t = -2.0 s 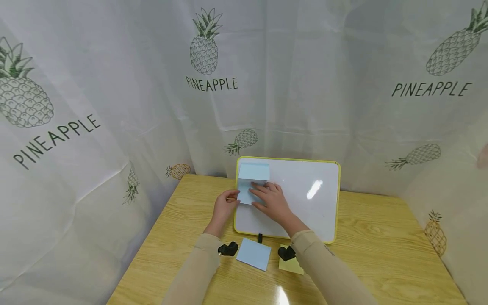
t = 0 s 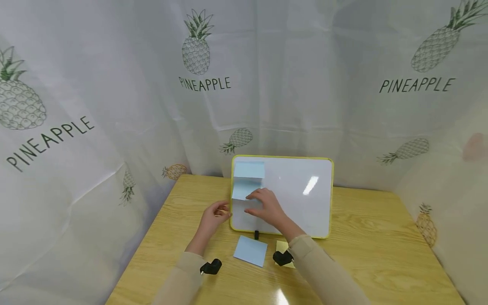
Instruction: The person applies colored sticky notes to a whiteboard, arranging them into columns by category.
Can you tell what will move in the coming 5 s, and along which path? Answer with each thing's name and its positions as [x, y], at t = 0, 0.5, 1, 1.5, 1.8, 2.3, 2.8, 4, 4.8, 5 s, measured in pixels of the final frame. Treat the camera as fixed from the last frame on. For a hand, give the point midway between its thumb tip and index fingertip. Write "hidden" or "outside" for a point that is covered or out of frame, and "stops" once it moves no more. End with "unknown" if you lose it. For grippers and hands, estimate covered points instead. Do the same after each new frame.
light blue sticky note: [251, 251] [251, 251] [251, 251] [250, 250] [250, 250] [250, 250] [249, 247] [252, 241] [253, 237] [253, 236]
left hand: [230, 210] [238, 226] [242, 245] [243, 256] [243, 257] [243, 256] [241, 251] [241, 251] [242, 256] [243, 258]
right hand: [246, 208] [253, 222] [257, 246] [256, 262] [255, 264] [255, 263] [258, 259] [264, 246] [264, 241] [263, 239]

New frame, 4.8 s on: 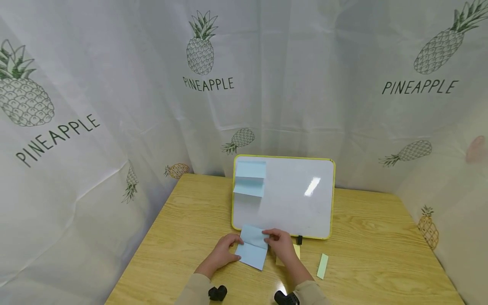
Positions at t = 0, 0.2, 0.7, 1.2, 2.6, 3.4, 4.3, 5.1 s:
light blue sticky note: [254, 236] [254, 235] [254, 235] [253, 233] [253, 227] [255, 223] [251, 215] [248, 210]
left hand: [243, 255] [244, 257] [244, 256] [244, 257] [245, 256] [241, 244] [237, 213] [238, 214]
right hand: [265, 240] [264, 239] [264, 236] [263, 232] [263, 225] [267, 221] [267, 217] [260, 218]

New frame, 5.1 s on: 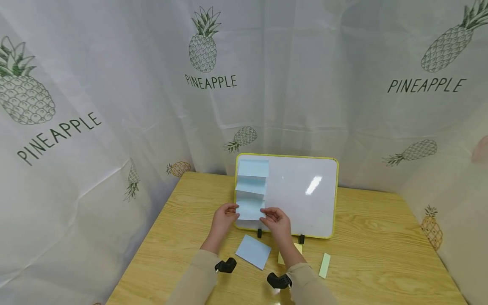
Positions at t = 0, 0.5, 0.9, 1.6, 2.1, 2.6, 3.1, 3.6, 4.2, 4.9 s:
left hand: [240, 213] [240, 211] [239, 211] [239, 211] [238, 209] [238, 207] [238, 207] [235, 208] [228, 211] [239, 214]
right hand: [263, 217] [262, 217] [261, 214] [262, 212] [261, 210] [257, 208] [251, 206] [245, 206] [239, 207] [253, 216]

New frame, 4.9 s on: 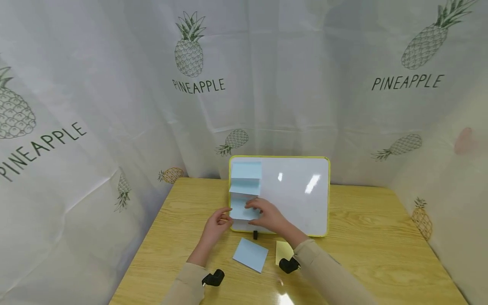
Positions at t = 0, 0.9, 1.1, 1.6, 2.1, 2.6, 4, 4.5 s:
yellow sticky note: [284, 252] [284, 252] [284, 252] [294, 255] [294, 255] [293, 254] [291, 251] [292, 247]
left hand: [233, 217] [275, 245] [280, 253] [283, 264] [282, 265] [283, 263] [282, 258] [282, 263]
right hand: [247, 218] [283, 247] [287, 255] [293, 268] [293, 267] [296, 263] [297, 254] [300, 250]

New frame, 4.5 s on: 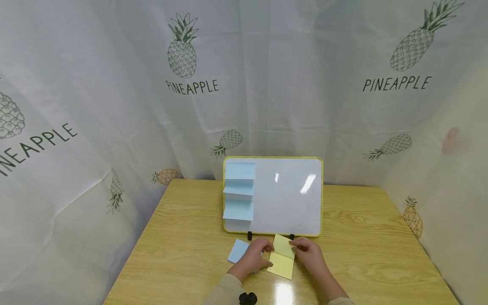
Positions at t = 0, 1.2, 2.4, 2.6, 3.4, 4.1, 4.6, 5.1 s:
yellow sticky note: [284, 247] [285, 240] [287, 225] [287, 219] [278, 191] [273, 175] stops
left hand: [276, 263] [277, 264] [277, 249] [277, 239] [261, 184] [259, 171] [263, 175] [265, 178]
right hand: [294, 249] [296, 242] [301, 228] [302, 221] [294, 195] [285, 178] stops

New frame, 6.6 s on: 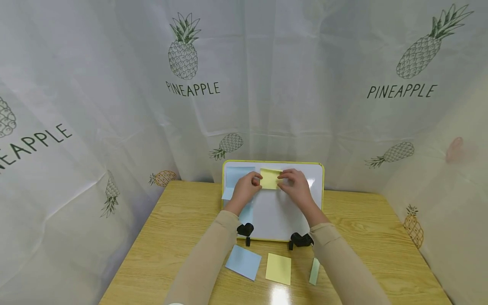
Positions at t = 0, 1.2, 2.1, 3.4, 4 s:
left hand: [264, 184] [264, 184] [260, 184] [259, 199] [267, 227]
right hand: [280, 183] [278, 176] [268, 174] [273, 189] [283, 226]

